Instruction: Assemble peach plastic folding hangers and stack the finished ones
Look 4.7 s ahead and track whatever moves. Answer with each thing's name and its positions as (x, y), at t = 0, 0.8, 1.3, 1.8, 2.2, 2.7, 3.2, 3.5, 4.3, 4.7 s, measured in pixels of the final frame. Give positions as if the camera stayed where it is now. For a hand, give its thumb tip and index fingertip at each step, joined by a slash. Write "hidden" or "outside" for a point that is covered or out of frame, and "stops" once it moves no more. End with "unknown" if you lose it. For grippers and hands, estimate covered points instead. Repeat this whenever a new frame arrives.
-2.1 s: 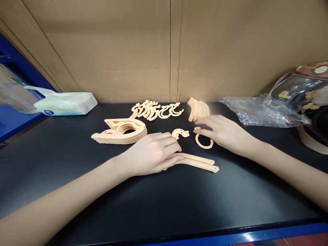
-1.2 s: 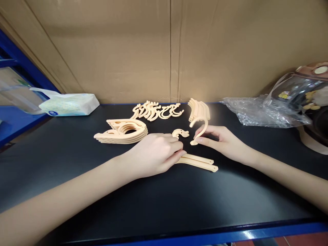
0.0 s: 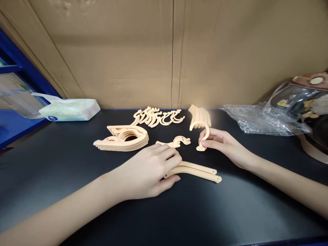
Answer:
peach plastic hanger hook: (204, 134) (203, 136) (201, 137) (200, 139) (198, 138) stops
peach plastic hanger arm: (194, 172) (195, 174) (159, 160) (165, 164) (167, 161) (171, 159) stops
left hand: (178, 176)/(173, 173) (186, 166)/(181, 162) (176, 140)/(176, 158) (180, 153)/(177, 168) (181, 161)/(172, 169) (185, 163)/(181, 168) (186, 162)/(190, 158) (186, 161)/(186, 161) (185, 160)/(185, 160) (186, 163)/(186, 161)
right hand: (200, 142)/(202, 143) (198, 145)/(198, 145) (197, 145)/(197, 145) (197, 148)/(196, 147) (196, 145)/(193, 137) (196, 143)/(192, 134) (195, 145)/(194, 139) (194, 146)/(195, 139) stops

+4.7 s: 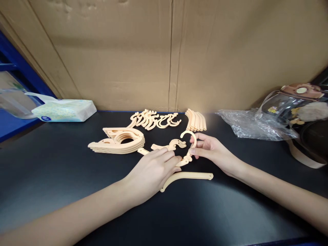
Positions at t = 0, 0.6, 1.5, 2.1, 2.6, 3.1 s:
left hand: (181, 166)/(181, 164) (176, 164)/(185, 154) (176, 164)/(185, 158) (177, 165)/(185, 158) (175, 165)/(179, 164) (175, 165)/(178, 166)
right hand: (186, 151)/(191, 144) (189, 150)/(188, 131) (189, 152)/(188, 135) stops

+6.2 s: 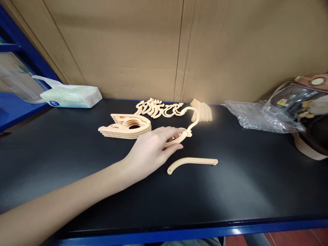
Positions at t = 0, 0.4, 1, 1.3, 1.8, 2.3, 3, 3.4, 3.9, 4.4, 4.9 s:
peach plastic hanger hook: (194, 118) (186, 120) (181, 122) (178, 122) (180, 126) (183, 131) (183, 132) (182, 132) (182, 131) (185, 131) (187, 131)
peach plastic hanger arm: (166, 145) (164, 151) (161, 154) (158, 156) (158, 158) (158, 159) (156, 163) (156, 163) (156, 161) (159, 159) (161, 158)
peach plastic hanger arm: (192, 161) (192, 161) (197, 152) (200, 149) (200, 145) (201, 144) (201, 148) (201, 151) stops
left hand: (181, 145)/(184, 132) (184, 148)/(184, 135) (185, 139)/(186, 138) (182, 135)/(180, 143) (183, 138)/(186, 142) (184, 142)/(187, 148) (185, 145)/(188, 145) (184, 146)/(186, 145) (183, 146)/(188, 144) (183, 147)/(189, 146) (185, 147)/(188, 149)

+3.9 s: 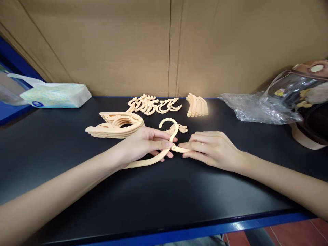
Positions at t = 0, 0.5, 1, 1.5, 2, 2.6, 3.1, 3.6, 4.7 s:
peach plastic hanger hook: (174, 128) (178, 127) (179, 128) (180, 129) (183, 132) (188, 139) (188, 140) (191, 132) (188, 140)
peach plastic hanger arm: (147, 162) (150, 159) (152, 158) (153, 159) (145, 154) (145, 154) (145, 154) (156, 156) (217, 188)
peach plastic hanger arm: (196, 150) (196, 150) (196, 149) (197, 149) (196, 144) (194, 143) (192, 141) (197, 134) (188, 134)
left hand: (175, 144)/(181, 141) (175, 145)/(182, 144) (177, 145)/(181, 146) (177, 148)/(180, 151) (176, 150)/(170, 160) (180, 162)/(175, 160) (177, 162)/(175, 160) (178, 164)/(183, 150) (181, 163)/(185, 155)
right hand: (186, 156)/(180, 148) (186, 156)/(180, 150) (186, 155)/(180, 150) (186, 156)/(180, 151) (184, 155)/(190, 146) (184, 160)/(184, 122) (185, 160)/(185, 129) (192, 142)/(194, 141) (198, 137)/(191, 141)

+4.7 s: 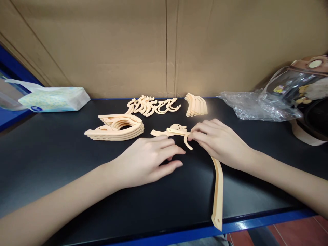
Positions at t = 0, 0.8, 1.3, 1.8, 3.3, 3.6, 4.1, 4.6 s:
peach plastic hanger hook: (188, 140) (189, 145) (188, 141) (190, 135) (199, 130) (199, 130) (197, 130) (196, 131)
peach plastic hanger arm: (218, 188) (198, 164) (192, 158) (192, 153) (198, 144) (198, 144) (197, 146) (196, 150)
peach plastic hanger arm: (188, 134) (185, 140) (188, 135) (194, 128) (205, 121) (205, 121) (203, 122) (200, 122)
small peach plastic hanger clip: (169, 131) (169, 131) (169, 131) (169, 131) (170, 140) (171, 143) (166, 141) (167, 146)
left hand: (181, 164)/(185, 156) (185, 182)/(181, 169) (176, 161)/(171, 162) (175, 156)/(170, 157) (166, 144)/(170, 139) (166, 147)/(172, 144) (159, 144)/(163, 147) (174, 145)/(169, 154)
right hand: (198, 137)/(191, 141) (193, 137)/(188, 139) (191, 160)/(195, 163) (190, 158)/(186, 153) (192, 147)/(190, 144) (191, 147)/(186, 142) (190, 150)/(182, 143) (191, 153)/(181, 146)

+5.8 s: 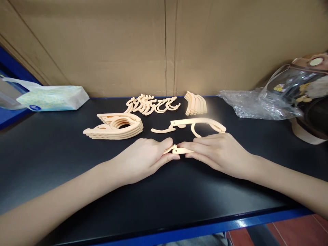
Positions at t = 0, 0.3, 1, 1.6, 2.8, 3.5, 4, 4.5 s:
peach plastic hanger hook: (194, 130) (194, 130) (194, 131) (193, 133) (193, 134) (192, 134) (190, 126) (188, 130)
peach plastic hanger arm: (199, 120) (199, 121) (199, 120) (198, 124) (198, 125) (197, 124) (194, 119) (191, 120)
small peach plastic hanger clip: (167, 150) (167, 151) (167, 150) (168, 154) (167, 157) (167, 158) (166, 153) (166, 159)
left hand: (177, 155)/(162, 158) (176, 155)/(161, 158) (176, 156)/(161, 158) (174, 157)/(162, 156) (174, 157)/(161, 158) (174, 157)/(161, 159) (171, 153)/(166, 155) (166, 158)/(163, 161)
right hand: (189, 154)/(180, 147) (190, 153)/(180, 147) (190, 154)/(180, 147) (189, 156)/(180, 150) (187, 158)/(182, 153) (188, 158)/(181, 152) (192, 151)/(187, 144) (195, 129)/(188, 128)

